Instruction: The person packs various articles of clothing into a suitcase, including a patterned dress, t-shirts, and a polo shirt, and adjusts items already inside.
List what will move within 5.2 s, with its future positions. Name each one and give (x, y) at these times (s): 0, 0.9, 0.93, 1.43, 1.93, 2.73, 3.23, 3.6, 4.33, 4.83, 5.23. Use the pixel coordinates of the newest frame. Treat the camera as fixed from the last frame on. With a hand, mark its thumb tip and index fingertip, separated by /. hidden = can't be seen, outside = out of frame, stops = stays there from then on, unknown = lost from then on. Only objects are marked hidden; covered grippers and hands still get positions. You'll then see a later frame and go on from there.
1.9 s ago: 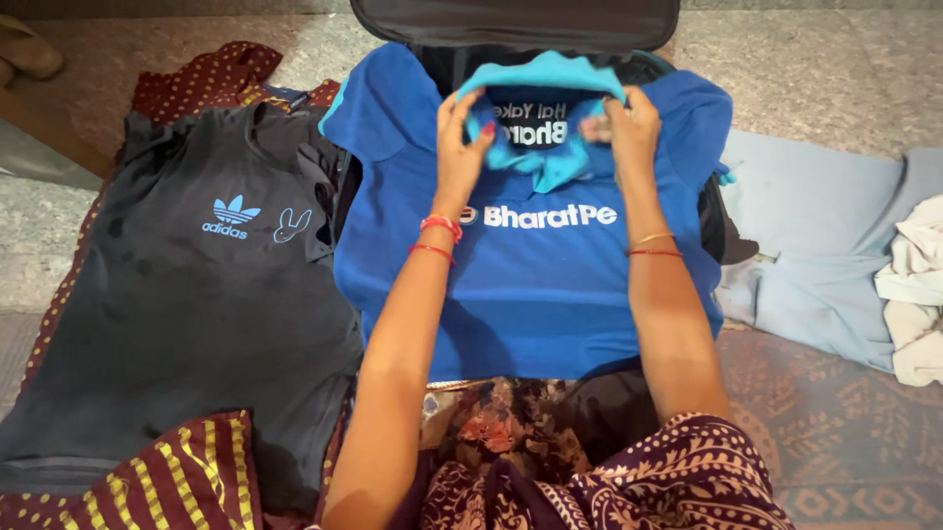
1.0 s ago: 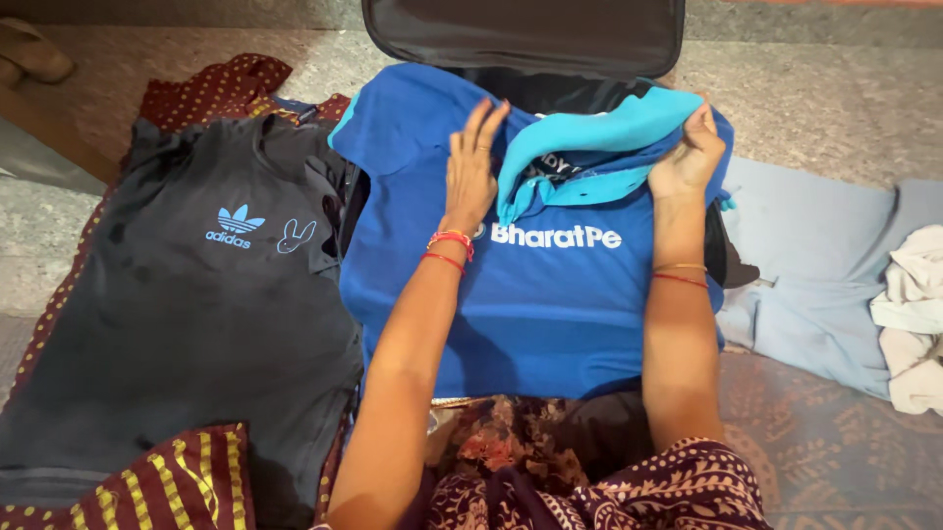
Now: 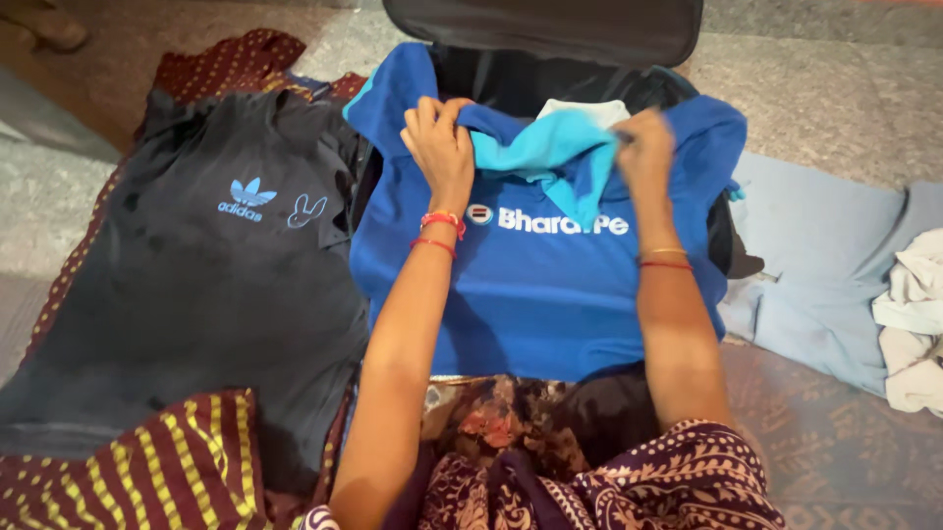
blue BharatPe polo shirt: (539, 258) (168, 418) (126, 465) (224, 255) (297, 228) (327, 228) (328, 227) (306, 248) (284, 277) (259, 287) (249, 289)
left hand: (461, 124)/(470, 105) outside outside outside outside (310, 313)/(289, 311) (286, 330)/(285, 314) (130, 288)/(129, 282) (27, 365)/(25, 361) outside (185, 200)/(155, 174)
right hand: (618, 140)/(615, 128) (606, 235)/(630, 225) (595, 239)/(617, 229) (416, 121)/(421, 54) (399, 62)/(392, 15) (407, 328)/(403, 312) (410, 351)/(408, 329) (429, 312)/(425, 322) (376, 451)/(366, 409) (381, 479)/(367, 468) (407, 221)/(399, 221)

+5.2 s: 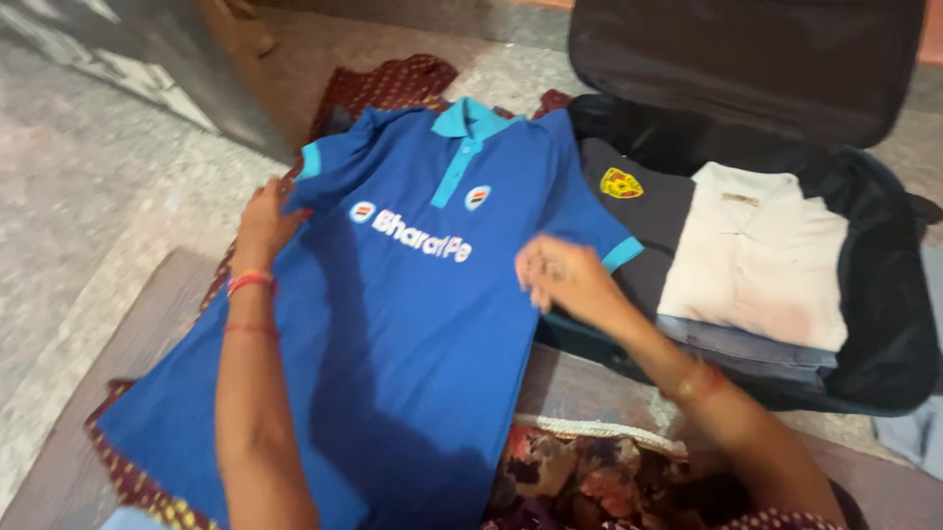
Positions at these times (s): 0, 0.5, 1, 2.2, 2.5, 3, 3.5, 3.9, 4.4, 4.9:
blue BharatPe polo shirt: (368, 324) (359, 289) (366, 263) (327, 295) (327, 295) (327, 295) (323, 290) (337, 292) (363, 301) (363, 301)
left hand: (308, 213)/(287, 187) (377, 120)/(348, 80) (315, 44)/(301, 35) (477, 318)/(467, 264) (471, 387)/(477, 339) (452, 232)/(460, 226) (496, 124)/(497, 104) (480, 162)/(479, 135) (486, 170)/(481, 163) (685, 289)/(720, 238)
right hand: (531, 273)/(523, 272) (532, 115)/(548, 120) (530, 38)/(537, 33) (484, 263)/(500, 247) (512, 356)/(495, 319) (630, 331)/(632, 325) (642, 321)/(645, 320) (646, 321)/(650, 324) (651, 318)/(643, 298) (645, 337)/(638, 336)

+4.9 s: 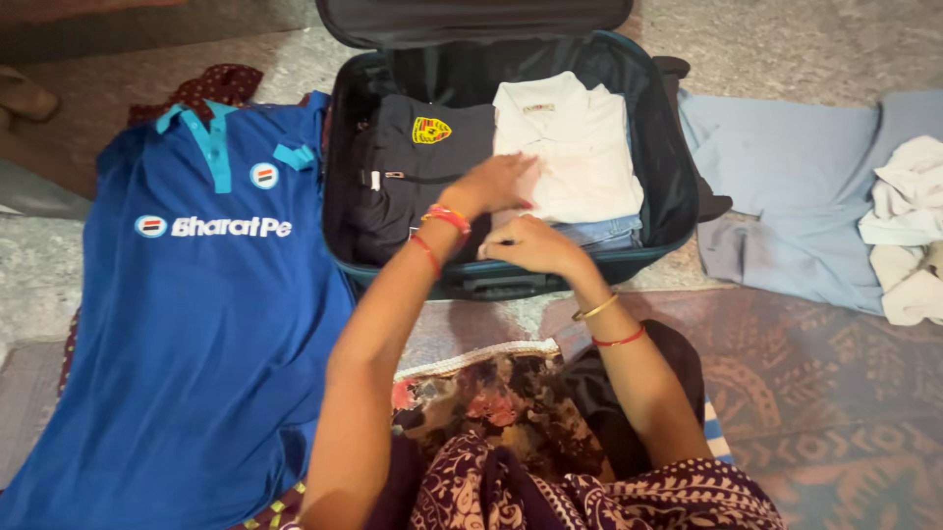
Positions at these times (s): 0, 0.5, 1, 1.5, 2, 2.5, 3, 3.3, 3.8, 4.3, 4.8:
white polo shirt: (567, 152) (567, 152) (557, 146) (559, 166) (557, 169) (558, 175) (557, 172) (559, 174) stops
left hand: (526, 207)/(538, 156) (542, 200)/(570, 165) (551, 185)/(565, 166) (572, 243)/(594, 202) (560, 255)/(592, 213) (561, 254)/(589, 209) (560, 253)/(587, 207) (561, 255)/(586, 209) (558, 254)/(581, 208) (549, 248)/(567, 207) (515, 156)/(528, 146)
right hand: (487, 253)/(485, 255) (591, 192)/(593, 188) (607, 190)/(608, 145) (610, 188)/(610, 188) (587, 149)/(581, 145) (590, 156)/(589, 152) (601, 136)/(597, 139) (694, 87)/(692, 90) (730, 157)/(726, 148) (573, 198)/(570, 162) (564, 239)/(548, 215)

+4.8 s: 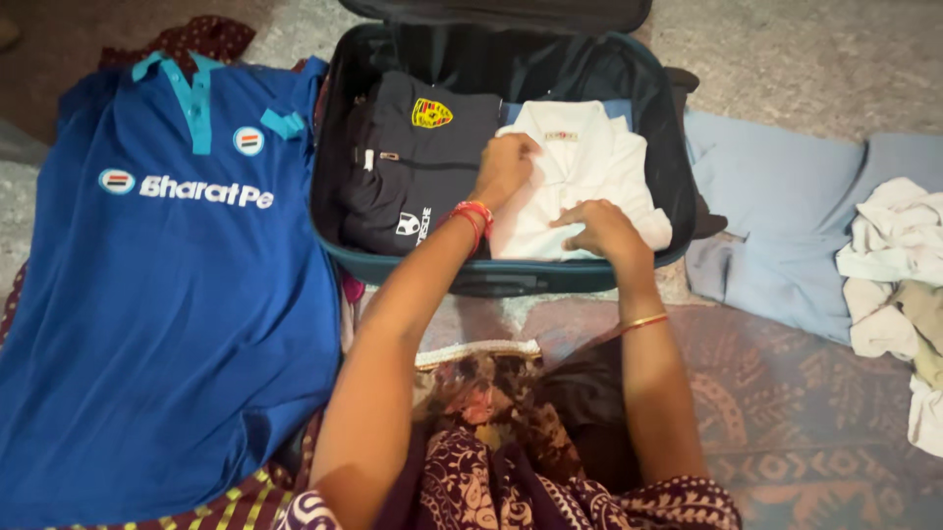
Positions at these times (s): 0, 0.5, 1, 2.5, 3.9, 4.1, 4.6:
white polo shirt: (575, 183) (579, 182) (583, 194) (575, 188) (629, 251) (601, 343) (492, 95)
left hand: (525, 158)/(539, 150) (528, 133)/(523, 111) (560, 146)/(568, 119) (538, 131)/(524, 109) (383, 180)/(392, 158) (328, 206)/(308, 154) outside
right hand: (566, 249)/(553, 222) (574, 246)/(560, 221) (573, 132)/(562, 111) (675, 140)/(748, 113) (739, 147)/(767, 162) (717, 110)/(741, 105) outside

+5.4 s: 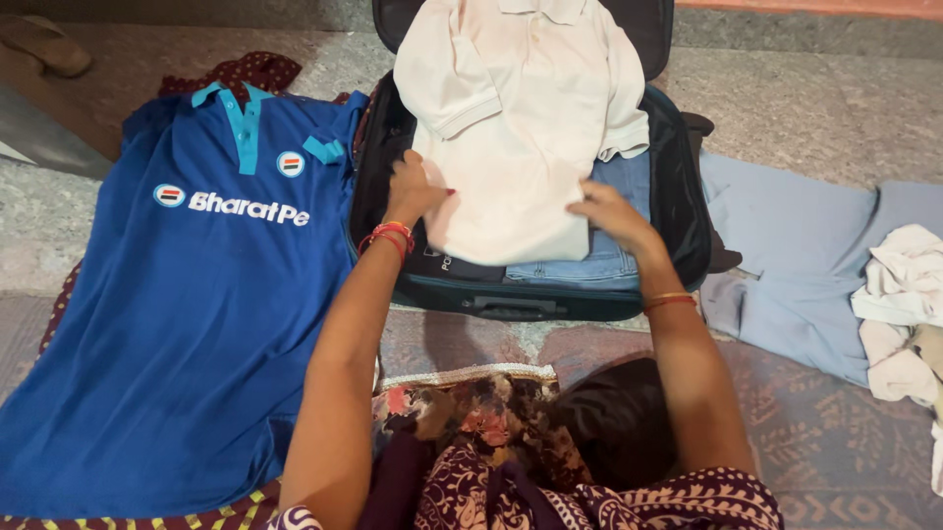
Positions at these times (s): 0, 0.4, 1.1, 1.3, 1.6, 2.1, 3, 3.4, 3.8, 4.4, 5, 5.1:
white polo shirt: (519, 125) (517, 128) (533, 108) (545, 115) (533, 146) (528, 222) (523, 267) (524, 267) (522, 265) (523, 263) (524, 272) (524, 272)
left hand: (448, 191)/(414, 163) (460, 203)/(442, 196) (453, 147)/(449, 127) (434, 147)/(420, 113) (383, 155)/(365, 119) (365, 269)/(352, 240) (501, 201)/(499, 194) (499, 188)/(505, 175) (507, 176)/(515, 148) (496, 175)/(511, 159) (509, 180)/(508, 159) (511, 183)/(508, 159)
right hand: (571, 206)/(567, 192) (555, 235)/(544, 223) (576, 194)/(597, 148) (618, 186)/(617, 149) (714, 239)/(674, 173) (687, 343)/(691, 301) (587, 259)/(583, 246) (527, 173)/(518, 161) (527, 176)/(528, 157) (523, 163)/(523, 153) stops

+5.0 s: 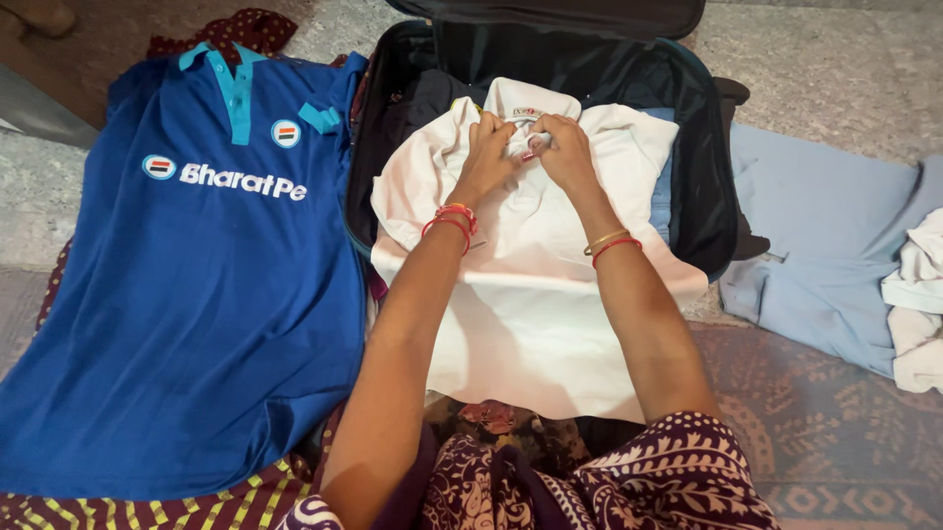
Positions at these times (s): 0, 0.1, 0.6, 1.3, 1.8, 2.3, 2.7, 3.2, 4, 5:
left hand: (519, 157)/(517, 134) (520, 159)/(517, 133) (516, 151)/(510, 131) (519, 151)/(515, 136) (519, 147)/(507, 140) (508, 141)/(508, 147) (512, 139)/(514, 148) (487, 122)/(492, 120) (504, 148)/(518, 135) (523, 152)/(518, 140)
right hand: (532, 142)/(535, 133) (533, 143)/(536, 135) (528, 142)/(533, 137) (518, 151)/(522, 141) (528, 142)/(531, 138) (526, 147)/(528, 137) (525, 149)/(528, 135) (552, 125)/(558, 121) (529, 147)/(527, 128) (534, 144)/(527, 139)

